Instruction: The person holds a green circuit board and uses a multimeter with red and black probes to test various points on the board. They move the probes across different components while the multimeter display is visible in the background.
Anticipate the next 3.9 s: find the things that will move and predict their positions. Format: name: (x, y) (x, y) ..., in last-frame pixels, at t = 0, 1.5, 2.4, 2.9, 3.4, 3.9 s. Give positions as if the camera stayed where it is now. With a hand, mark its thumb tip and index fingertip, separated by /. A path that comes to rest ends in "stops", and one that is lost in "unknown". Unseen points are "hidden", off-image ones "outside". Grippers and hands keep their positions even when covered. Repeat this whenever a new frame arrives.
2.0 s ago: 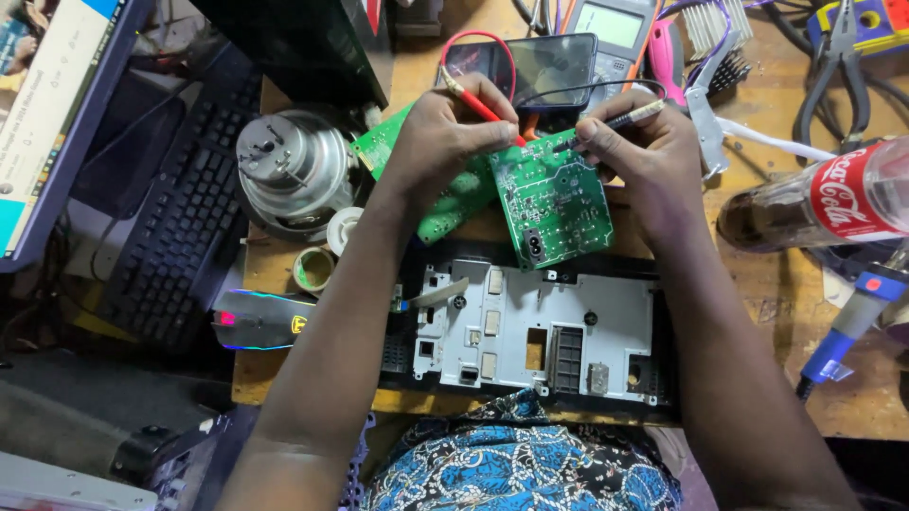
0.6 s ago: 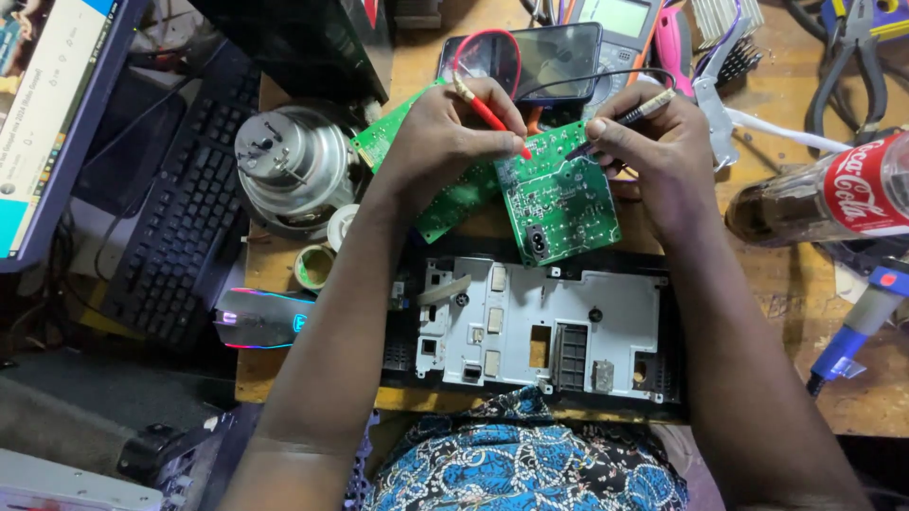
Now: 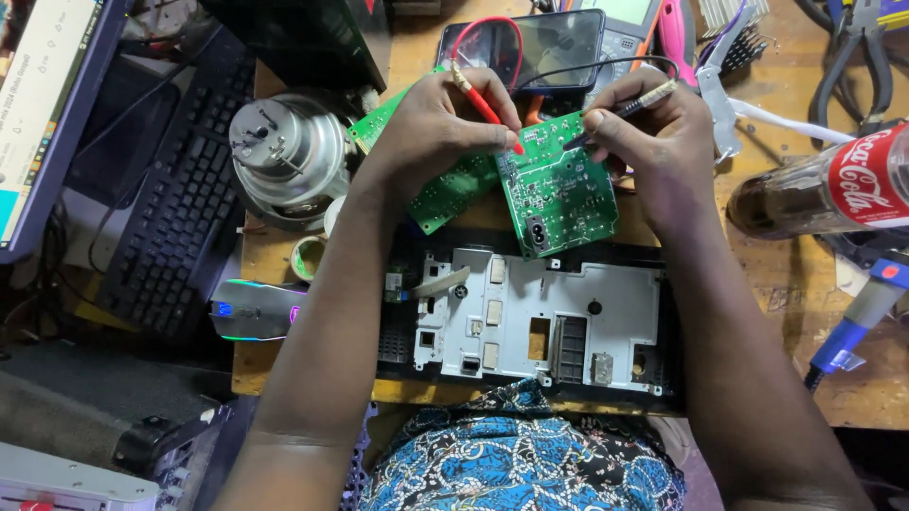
red multimeter probe: (484, 108) (496, 142) stops
black multimeter probe: (619, 114) (611, 131) stops
left hand: (521, 147)/(514, 135) (526, 182)/(522, 172) stops
right hand: (584, 114)/(593, 117) (577, 131)/(590, 133) (571, 137)/(582, 138) stops

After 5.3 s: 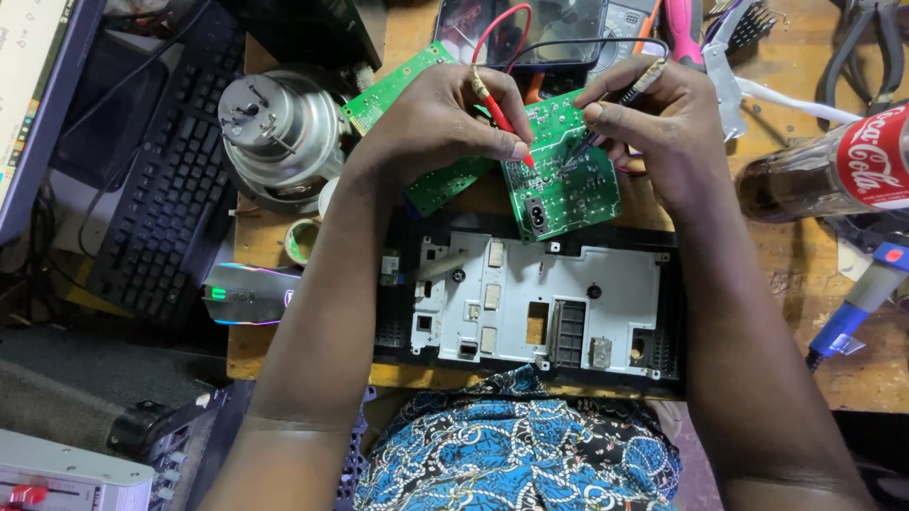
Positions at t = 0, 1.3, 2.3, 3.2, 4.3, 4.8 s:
black multimeter probe: (615, 106) (616, 108) (610, 123) (608, 124) (611, 123) (612, 118)
right hand: (582, 108)/(585, 102) (580, 106)/(585, 104) (571, 144)/(573, 134) stops

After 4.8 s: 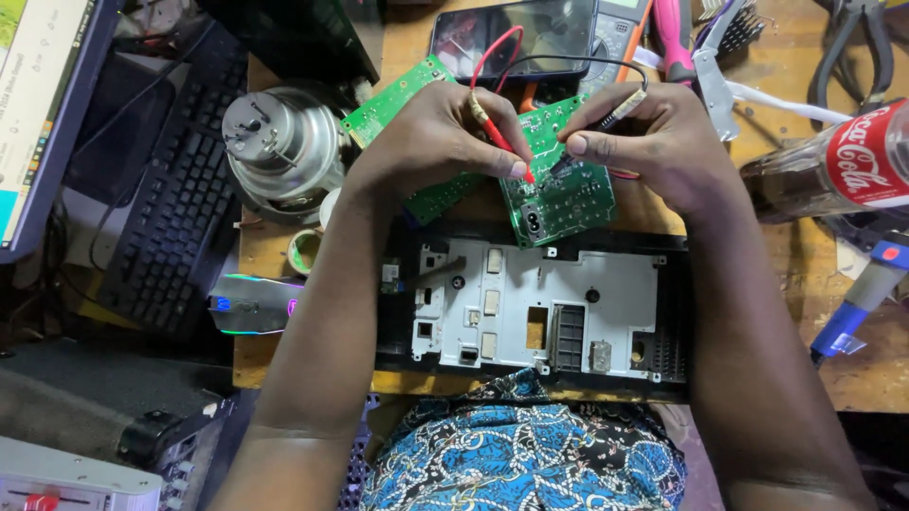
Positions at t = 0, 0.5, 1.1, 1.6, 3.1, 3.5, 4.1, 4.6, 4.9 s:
left hand: (532, 174)/(530, 164) (534, 174)/(529, 163) (535, 170)/(530, 160) (535, 172)/(527, 160) (535, 187)/(537, 154) (537, 178)/(540, 151) (546, 172)/(547, 142) (544, 174)/(545, 145) (541, 171)/(534, 161)

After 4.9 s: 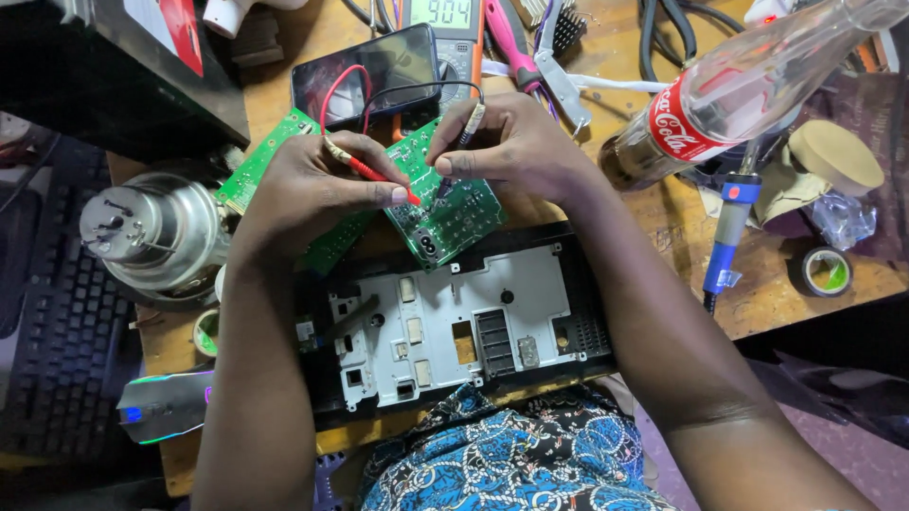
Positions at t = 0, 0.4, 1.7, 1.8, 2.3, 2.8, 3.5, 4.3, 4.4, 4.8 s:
black multimeter probe: (460, 145) (460, 146) (458, 150) (458, 149) (457, 152) (457, 150) (454, 148) (455, 149) (458, 146) (466, 107)
right hand: (433, 168)/(434, 163) (431, 171)/(432, 161) (429, 176)/(432, 168) (430, 176)/(431, 167) (430, 176)/(431, 167) (430, 175)/(431, 163) (427, 170)/(431, 164) (428, 171)/(428, 165) (429, 168)/(430, 161) (453, 98)/(446, 105)

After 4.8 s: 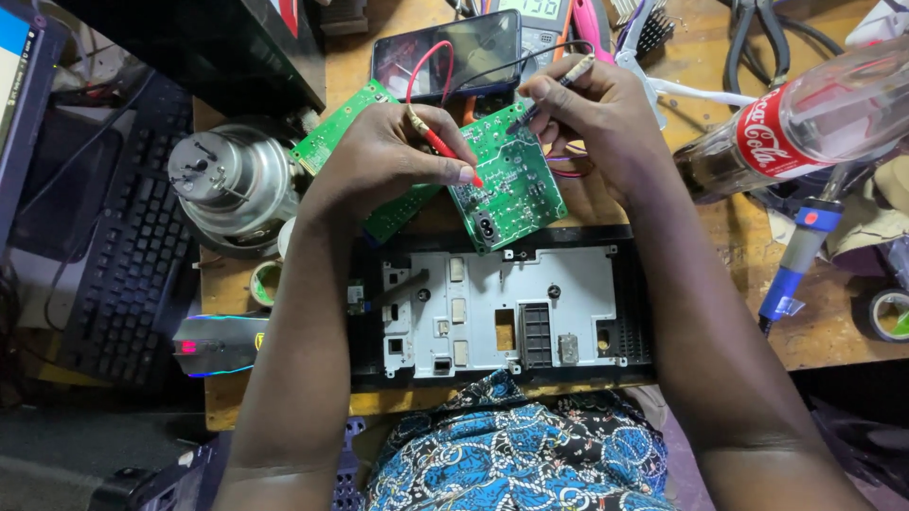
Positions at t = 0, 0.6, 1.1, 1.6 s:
red multimeter probe: (442, 148) (433, 127) (404, 92) (400, 113)
left hand: (477, 180)/(472, 167) (468, 148)/(464, 144) (434, 93)/(423, 92) (397, 66)/(382, 92)
right hand: (535, 85)/(525, 93) (553, 64)/(544, 84) (581, 43)/(594, 60) (642, 39)/(641, 29)

